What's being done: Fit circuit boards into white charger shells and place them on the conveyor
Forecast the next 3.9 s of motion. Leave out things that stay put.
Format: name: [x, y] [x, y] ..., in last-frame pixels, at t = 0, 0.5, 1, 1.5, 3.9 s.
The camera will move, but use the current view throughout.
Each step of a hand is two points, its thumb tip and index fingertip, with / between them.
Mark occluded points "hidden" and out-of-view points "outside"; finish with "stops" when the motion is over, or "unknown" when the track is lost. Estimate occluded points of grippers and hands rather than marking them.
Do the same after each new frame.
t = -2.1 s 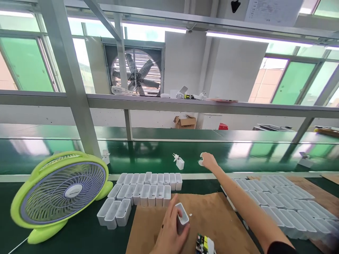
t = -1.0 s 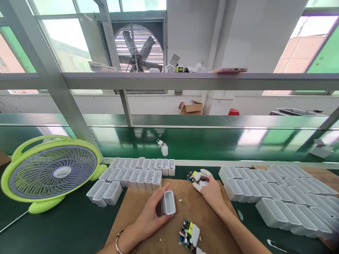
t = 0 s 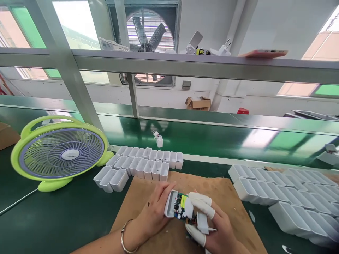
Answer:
white charger shell: [171, 204] [168, 211] [165, 208] [169, 206] [178, 200]
circuit board with white plug cover: [183, 207] [178, 211] [176, 208] [177, 208] [175, 208]
left hand: [170, 202]/[175, 183] [173, 205]/[177, 187] [173, 204]/[179, 187] [173, 204]/[179, 187] [181, 236]/[181, 195]
right hand: [190, 221]/[192, 201] [190, 222]/[187, 207] [190, 222]/[186, 206] [189, 222]/[185, 206] [182, 234]/[176, 223]

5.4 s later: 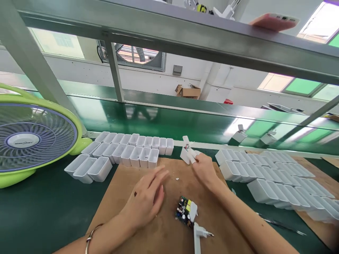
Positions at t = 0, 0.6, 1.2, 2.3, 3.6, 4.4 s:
white charger shell: [186, 155] [182, 131] stops
circuit board with white plug cover: [188, 150] [188, 124] stops
white charger shell: [153, 158] [155, 167] [158, 171] [168, 182] [170, 189] [170, 189]
circuit board with white plug cover: [186, 211] [186, 211] [185, 210] [191, 176] [179, 189] [179, 191]
left hand: [159, 186]/[169, 173] [157, 176]/[163, 165] [160, 177]/[157, 159] [164, 189]/[169, 165] [164, 192]/[176, 175] [165, 192]/[177, 176]
right hand: [192, 158]/[192, 164] [180, 174]/[181, 167] [194, 227]/[182, 198] [195, 188]/[195, 170] [192, 199]/[185, 187] [192, 202]/[184, 187]

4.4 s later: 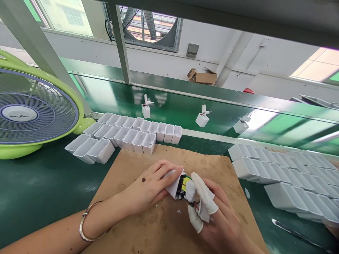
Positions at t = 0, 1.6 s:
white charger shell: [175, 183] [189, 226]
circuit board with white plug cover: [185, 188] [193, 236]
left hand: [168, 185]/[184, 170] [178, 222]/[201, 203]
right hand: [199, 202]/[192, 186] [188, 245]/[176, 189]

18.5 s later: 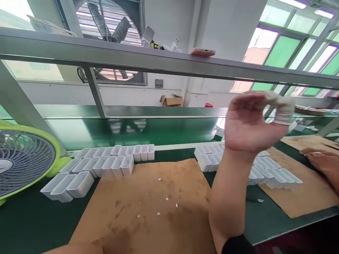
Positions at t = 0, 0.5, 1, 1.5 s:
right hand: [257, 90]/[243, 101] [319, 132]/[270, 120] [290, 122]/[287, 124] [288, 122]/[285, 126]

